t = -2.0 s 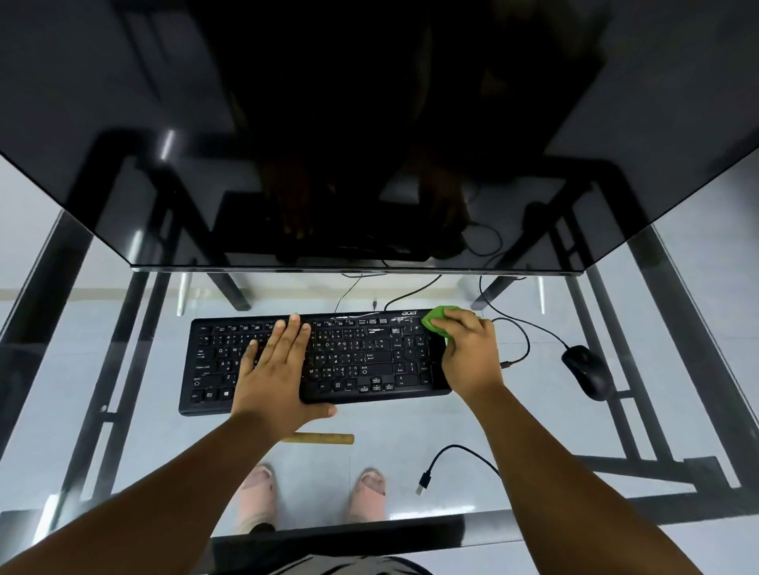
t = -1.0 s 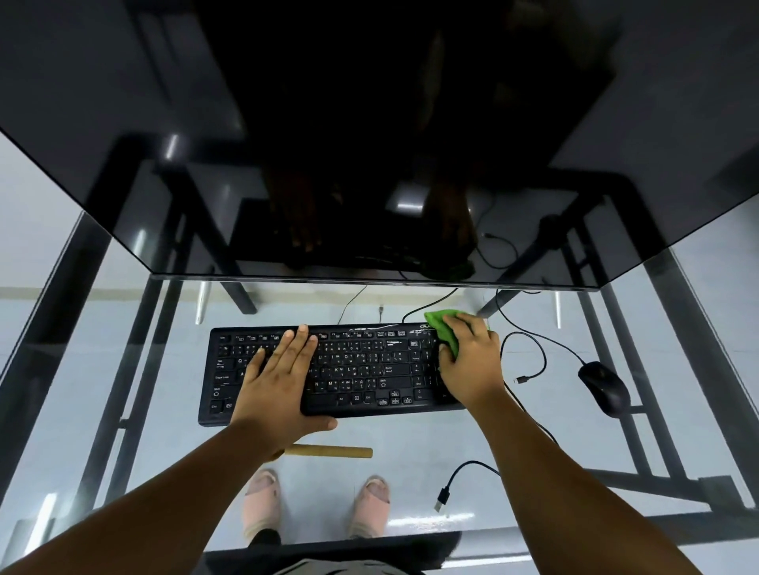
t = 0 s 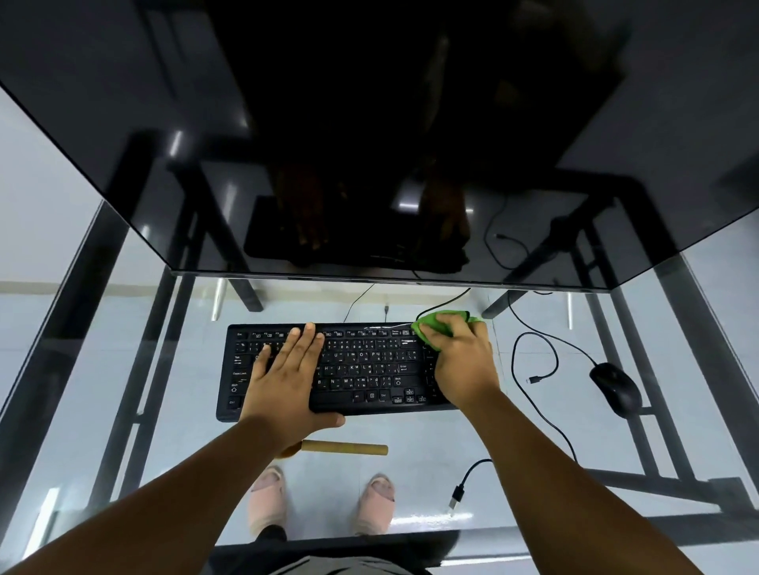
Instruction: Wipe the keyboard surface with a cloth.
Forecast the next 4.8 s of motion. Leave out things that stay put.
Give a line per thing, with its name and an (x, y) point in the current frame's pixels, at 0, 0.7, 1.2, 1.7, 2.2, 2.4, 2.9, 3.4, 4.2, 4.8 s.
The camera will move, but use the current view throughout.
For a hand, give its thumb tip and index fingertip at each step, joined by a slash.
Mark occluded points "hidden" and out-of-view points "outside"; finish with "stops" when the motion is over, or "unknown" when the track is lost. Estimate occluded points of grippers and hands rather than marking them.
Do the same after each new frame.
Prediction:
green cloth with black trim: (436, 325) (458, 334) (456, 332) (445, 331) (421, 325) (386, 323) (365, 324) (379, 322) (325, 318) (329, 318)
left hand: (348, 411)/(318, 328) (349, 409)/(316, 327) (349, 409)/(316, 327) (345, 412)/(313, 327) (310, 416)/(280, 330) (305, 415)/(273, 330) (295, 416)/(257, 327) (277, 418)/(241, 328) (243, 416)/(206, 336) (239, 416)/(207, 337)
right hand: (454, 357)/(424, 329) (474, 360)/(456, 330) (469, 359)/(453, 327) (461, 352)/(442, 324) (440, 343)/(415, 319) (405, 345)/(378, 317) (390, 348)/(357, 325) (402, 343)/(372, 325) (344, 338)/(314, 323) (353, 333)/(321, 321)

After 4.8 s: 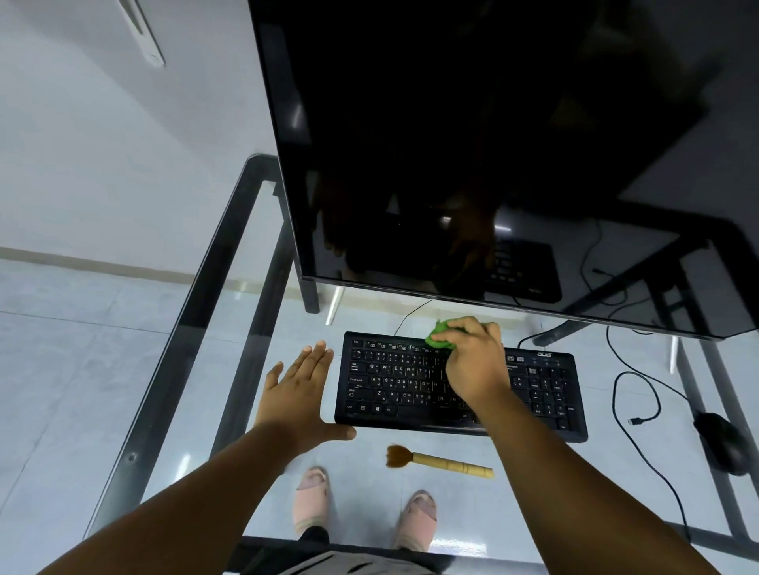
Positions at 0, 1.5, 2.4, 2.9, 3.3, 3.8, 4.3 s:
green cloth with black trim: (440, 336) (552, 367) (501, 390) (501, 380) (497, 366) (478, 375) (453, 391)
left hand: (357, 421)/(328, 342) (431, 416)/(396, 347) (413, 396)/(416, 381) (471, 388)/(451, 356) (483, 389)/(437, 334) (462, 384)/(457, 336) (436, 388)/(421, 387)
right hand: (463, 353)/(432, 338) (568, 403)/(540, 372) (515, 392)/(531, 395) (519, 383)/(531, 384) (532, 379)/(523, 367) (502, 385)/(507, 344) (467, 377)/(472, 369)

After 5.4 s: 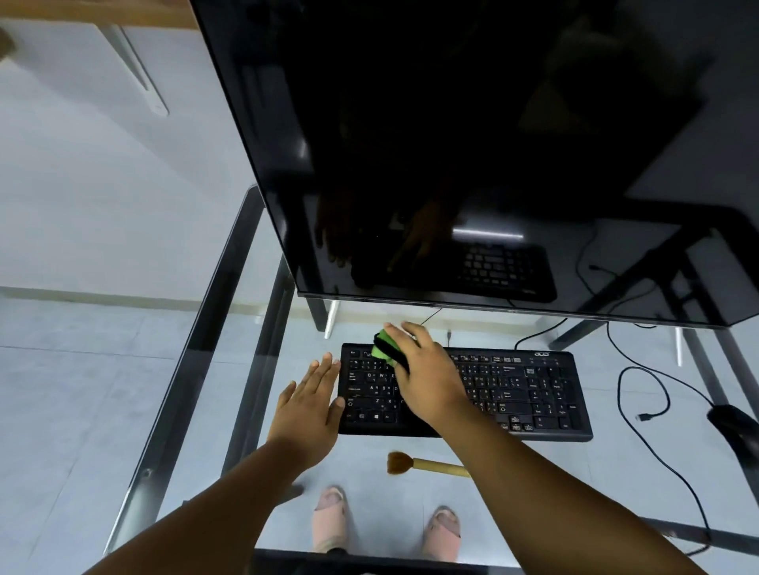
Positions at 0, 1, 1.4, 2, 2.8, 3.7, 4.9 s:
green cloth with black trim: (388, 349) (403, 347) (401, 350) (388, 368) (367, 432) (477, 427) (542, 398)
left hand: (340, 394)/(335, 356) (337, 407)/(333, 363) (340, 406)/(332, 365) (328, 408)/(334, 366) (307, 413)/(319, 373) (364, 398)/(344, 360) (458, 436)/(427, 341)
right hand: (396, 364)/(388, 322) (412, 367)/(400, 333) (411, 364)/(405, 331) (396, 389)/(399, 341) (388, 457)/(349, 434) (495, 455)/(462, 429) (544, 418)/(543, 383)

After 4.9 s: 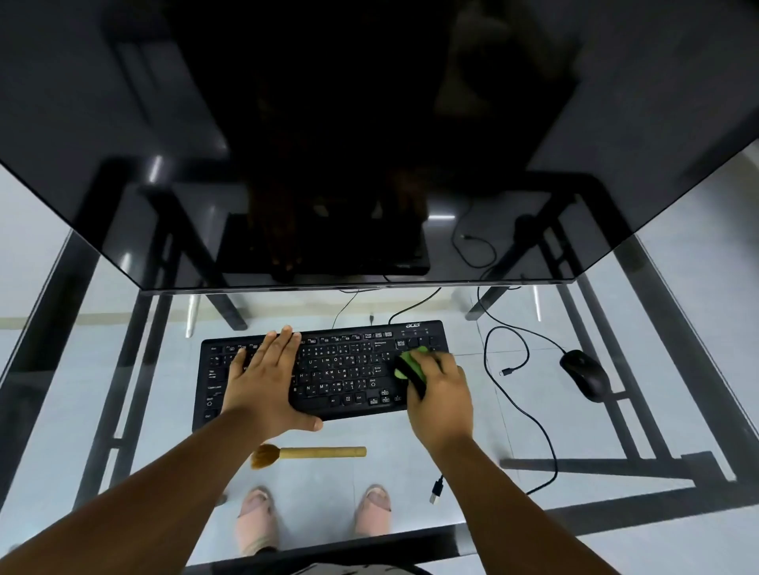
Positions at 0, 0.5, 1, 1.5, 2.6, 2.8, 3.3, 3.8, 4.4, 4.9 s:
green cloth with black trim: (410, 368) (390, 344) (347, 335) (314, 339) (389, 333) (417, 338) (422, 338) (410, 365) (415, 362) (394, 344)
left hand: (326, 418)/(293, 326) (315, 425)/(289, 328) (296, 419)/(245, 333) (268, 421)/(220, 331) (249, 429)/(220, 332) (270, 399)/(224, 332) (312, 396)/(274, 337) (305, 380)/(278, 340) (326, 377)/(329, 360) (381, 372)/(375, 369)
right hand: (413, 386)/(410, 353) (397, 358)/(395, 324) (356, 343)/(345, 316) (324, 348)/(314, 318) (396, 350)/(392, 320) (426, 356)/(422, 324) (429, 358)/(427, 325) (404, 398)/(428, 337) (442, 353)/(433, 357) (425, 344)/(405, 347)

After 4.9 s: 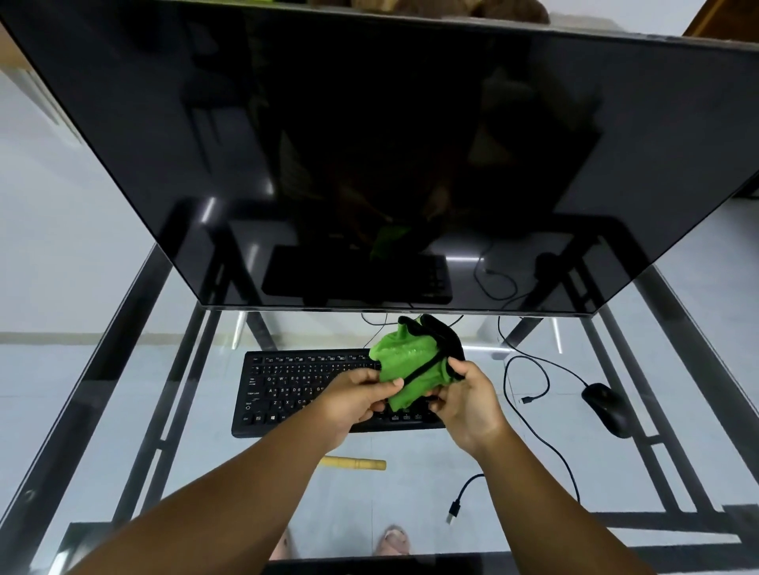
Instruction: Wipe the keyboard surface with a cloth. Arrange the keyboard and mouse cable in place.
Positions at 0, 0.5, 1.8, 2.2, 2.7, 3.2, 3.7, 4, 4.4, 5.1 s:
green cloth with black trim: (415, 360) (368, 365) (286, 509) (283, 505) (273, 507) (274, 506) (269, 507) (268, 511) (271, 509) (284, 492)
wooden-handled brush: (338, 462) (338, 462) (363, 495) stops
left hand: (403, 384)/(397, 383) (351, 365)/(344, 354) (282, 513)/(304, 462) (285, 497)/(286, 445) (263, 490)/(262, 447) (273, 506)/(242, 504) (254, 506)/(242, 502) (245, 523)/(232, 496) (251, 504)/(269, 456) (263, 442)/(261, 400)
right hand: (444, 362)/(425, 364) (433, 391)/(416, 384) (355, 488)/(366, 484) (339, 483)/(353, 480) (293, 558)/(293, 507) (309, 514)/(320, 501) (304, 513)/(320, 495) (307, 541)/(321, 522) (311, 484)/(328, 462) (375, 426)/(379, 396)

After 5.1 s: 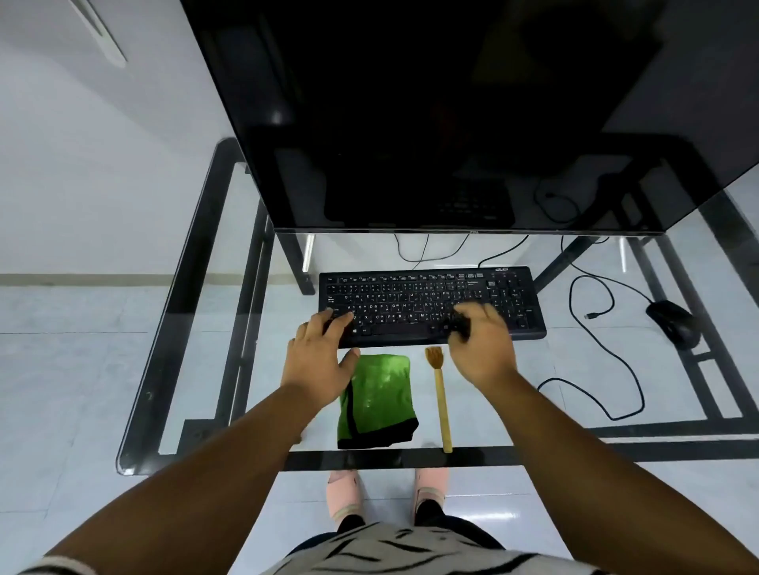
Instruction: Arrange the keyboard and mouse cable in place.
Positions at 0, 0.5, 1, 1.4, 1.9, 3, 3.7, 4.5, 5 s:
black keyboard: (429, 306) (430, 303) (431, 288) (428, 262) stops
black wired mouse: (674, 324) (674, 324) (674, 324) (674, 324) (674, 324) (674, 324) (654, 300) (605, 251) (601, 254)
left hand: (354, 349)/(347, 313) (382, 352)/(360, 297) (369, 331)/(356, 284) (367, 297)/(357, 254) (365, 286)/(355, 246) (520, 324)/(497, 290) (530, 297)/(511, 261) (513, 286)/(491, 252) (511, 289)/(490, 254)
right hand: (456, 335)/(456, 309) (485, 345)/(503, 290) (486, 325)/(504, 276) (477, 297)/(497, 252) (474, 287)/(495, 245) (618, 310)/(616, 293) (652, 316)/(664, 294) (594, 257)/(614, 253) (603, 251)/(620, 251)

